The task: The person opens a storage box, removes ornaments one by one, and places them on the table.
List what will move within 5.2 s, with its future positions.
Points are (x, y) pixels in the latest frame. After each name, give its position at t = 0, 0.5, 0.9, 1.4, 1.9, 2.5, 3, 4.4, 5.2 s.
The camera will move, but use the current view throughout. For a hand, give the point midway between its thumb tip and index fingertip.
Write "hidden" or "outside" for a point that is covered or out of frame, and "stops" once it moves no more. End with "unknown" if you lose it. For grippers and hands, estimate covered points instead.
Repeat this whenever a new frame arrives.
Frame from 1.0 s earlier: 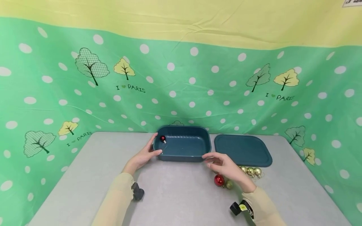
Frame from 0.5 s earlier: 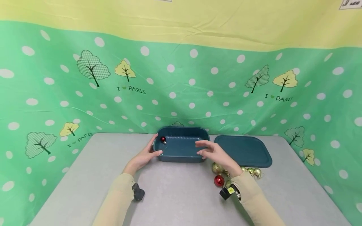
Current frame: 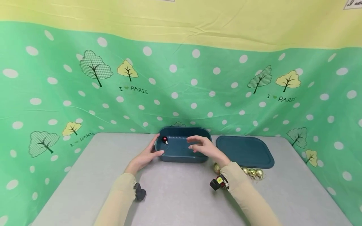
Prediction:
small shiny red ball ornament: (165, 139) (165, 139) (165, 139) (165, 139) (165, 138) (164, 145) (163, 145) (168, 142) (182, 147)
right hand: (187, 143) (178, 143) (171, 142) (163, 139) (163, 139) (161, 144) (159, 148) (165, 143) (180, 148)

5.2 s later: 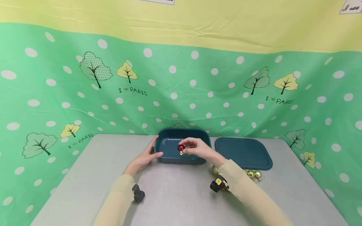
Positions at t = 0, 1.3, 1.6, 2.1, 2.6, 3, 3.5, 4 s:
small shiny red ball ornament: (181, 148) (223, 165) (231, 164) (236, 170) (239, 176) (238, 182) stops
right hand: (179, 149) (222, 167) (230, 166) (236, 172) (239, 179) (238, 183) stops

